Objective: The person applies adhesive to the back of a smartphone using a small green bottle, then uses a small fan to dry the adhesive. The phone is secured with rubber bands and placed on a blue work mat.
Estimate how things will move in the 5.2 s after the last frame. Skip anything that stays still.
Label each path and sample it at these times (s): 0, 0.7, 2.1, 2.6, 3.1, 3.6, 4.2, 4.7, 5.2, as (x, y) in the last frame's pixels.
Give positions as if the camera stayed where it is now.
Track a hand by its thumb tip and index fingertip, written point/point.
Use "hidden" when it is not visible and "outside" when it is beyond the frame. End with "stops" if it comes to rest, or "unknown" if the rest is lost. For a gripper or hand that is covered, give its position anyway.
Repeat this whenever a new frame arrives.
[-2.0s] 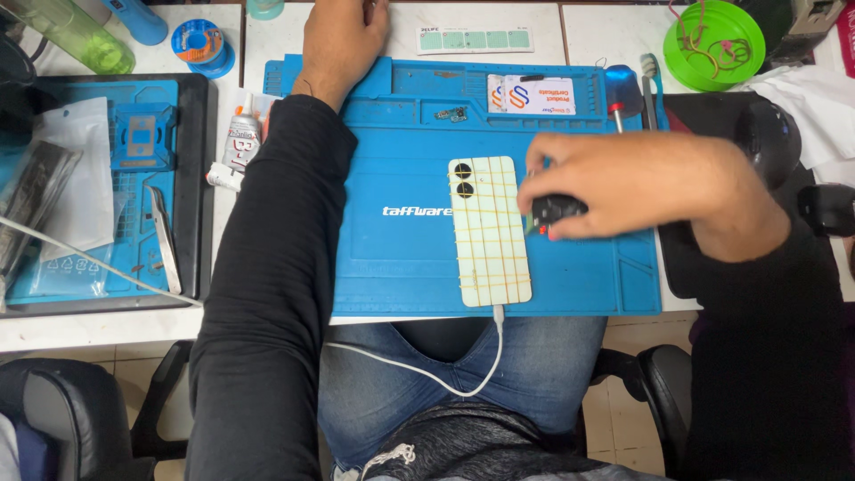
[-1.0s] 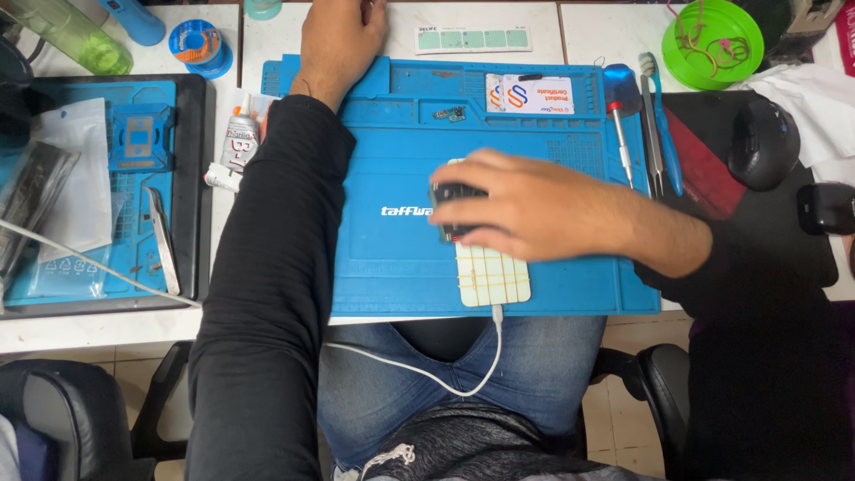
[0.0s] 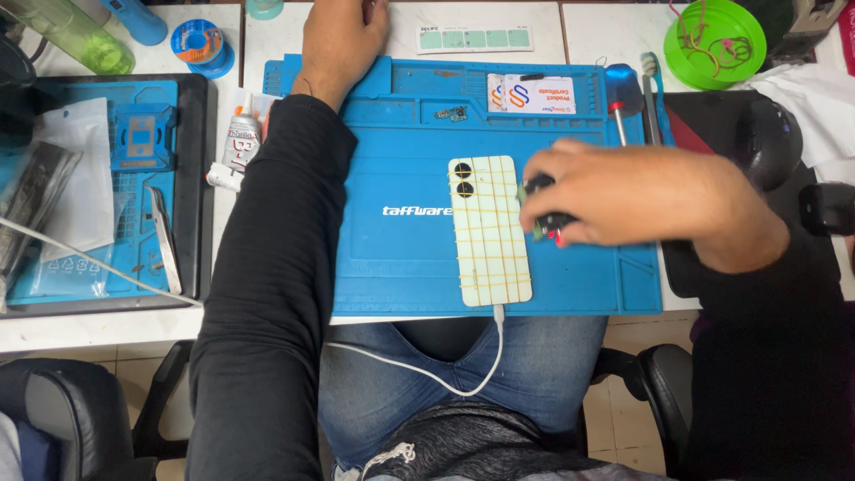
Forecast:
small black cooling fan: (548, 208) (445, 256) (561, 242) (490, 308) (456, 211) (486, 127) (551, 179) (536, 287) (460, 282)
right hand: (557, 248)/(518, 225) (452, 309)/(423, 293) (571, 281)/(544, 259) (521, 354)/(479, 332) (451, 235)/(423, 190) (477, 157)/(456, 120) (550, 206)/(526, 174) (555, 325)/(513, 285) (473, 314)/(439, 286)

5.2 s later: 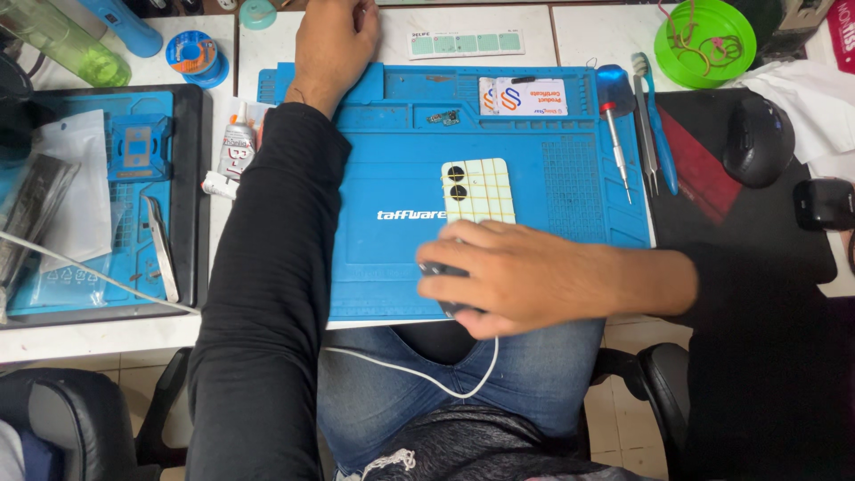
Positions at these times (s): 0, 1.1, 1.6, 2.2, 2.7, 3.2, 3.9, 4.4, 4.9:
small black cooling fan: (452, 285) (502, 137) (509, 251) (458, 218) (497, 127) (530, 199) (502, 297) (453, 270) (456, 152)
right hand: (466, 317)/(430, 289) (498, 169)/(480, 139) (516, 283)/(486, 257) (465, 250)/(437, 224) (490, 160)/(474, 129) (534, 222)/(504, 192) (532, 344)/(501, 313) (467, 306)/(434, 284) (451, 183)/(423, 155)

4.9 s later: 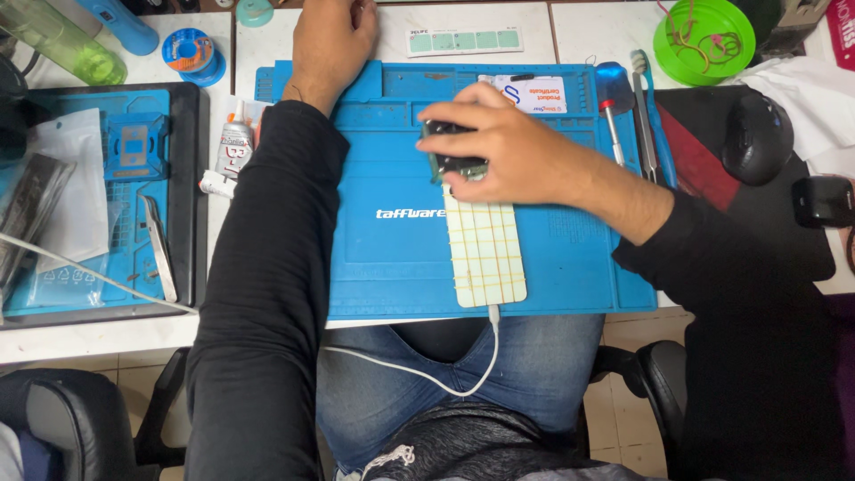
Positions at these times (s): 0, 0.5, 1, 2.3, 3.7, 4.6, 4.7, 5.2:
small black cooling fan: (456, 150) (511, 135) (538, 256) (497, 137) (479, 121) (463, 122) (460, 122) (528, 124)
left hand: (370, 7)/(364, 4) (369, 9)/(361, 8) (371, 8)/(362, 5) (369, 8)/(361, 8) (397, 11)/(393, 9) (451, 167)/(438, 93) (452, 166)/(439, 92) (519, 165)/(510, 91)
right hand: (450, 181)/(422, 153) (510, 170)/(491, 143) (553, 285)/(514, 254) (495, 165)/(474, 124) (470, 158)/(463, 92) (562, 101)/(578, 51) (592, 99)/(601, 56) (602, 78)/(604, 39)

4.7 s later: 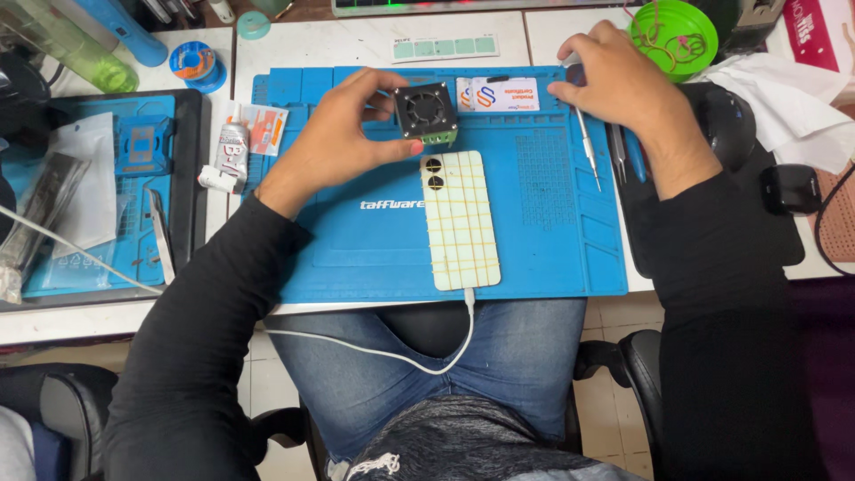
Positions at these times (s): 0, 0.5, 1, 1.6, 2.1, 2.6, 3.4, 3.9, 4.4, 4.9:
small black cooling fan: (425, 112) (488, 114) (483, 124) (496, 106) (514, 85) (492, 118) (403, 175) (405, 136) (529, 142) (467, 223)
pale smartphone wrapped in rubber bands: (460, 220) (460, 220) (460, 220) (461, 218) (457, 201) (441, 191) (436, 196) stops
white charging cable: (427, 371) (427, 371) (427, 371) (345, 342) (344, 318) (329, 303) (321, 302) stops
left hand: (419, 152)/(406, 86) (480, 151)/(471, 84) (476, 164)/(465, 93) (521, 274)/(450, 199) (406, 251)/(451, 149) (386, 232)/(402, 133) (335, 114)/(347, 101) (330, 111)/(339, 99) (338, 119)/(346, 103) (340, 121)/(348, 106)
right hand: (557, 94)/(563, 55) (564, 74)/(564, 39) (478, 169)/(477, 87) (485, 139)/(494, 72) (505, 114)/(519, 48) (483, 151)/(488, 83) (403, 209)/(369, 174) (399, 173)/(380, 139) (515, 177)/(501, 139) (456, 265)/(433, 227)

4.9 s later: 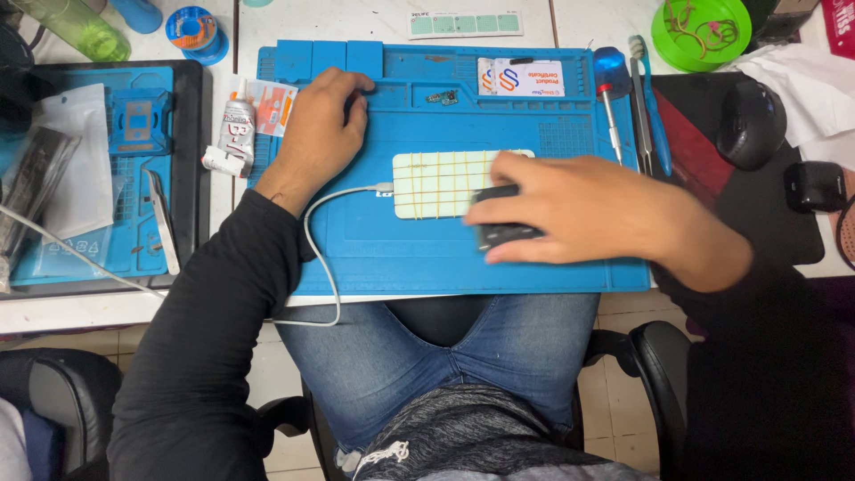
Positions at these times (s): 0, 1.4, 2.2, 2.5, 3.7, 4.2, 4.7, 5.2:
small black cooling fan: (505, 219) (455, 106) (559, 177) (518, 204) (420, 134) (494, 121) (566, 174) (473, 206)
right hand: (493, 264)/(466, 222) (442, 134)/(433, 123) (567, 227)/(525, 189) (522, 257)/(481, 219) (408, 164)/(384, 107) (486, 157)/(463, 90) (561, 208)/(541, 160) (470, 235)/(430, 182)

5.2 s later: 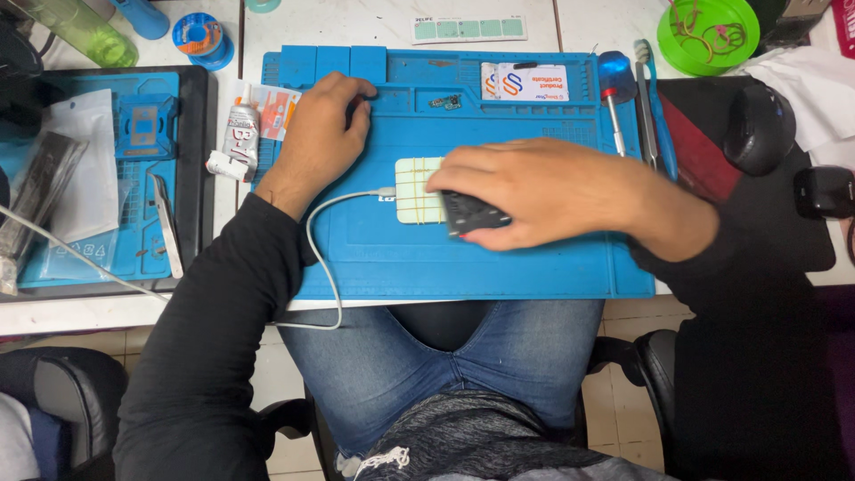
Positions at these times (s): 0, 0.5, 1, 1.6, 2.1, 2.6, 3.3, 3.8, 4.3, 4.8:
small black cooling fan: (474, 212) (392, 166) (431, 116) (563, 145) (545, 211) (435, 227) (400, 135) (472, 106) (534, 129) (562, 184)
right hand: (471, 241)/(431, 188) (382, 198)/(359, 143) (421, 154)/(398, 123) (549, 182)/(532, 149) (541, 246)/(510, 209) (431, 252)/(404, 210) (389, 167)/(379, 109) (460, 138)/(440, 119) (521, 165)/(510, 138) (550, 214)/(536, 181)

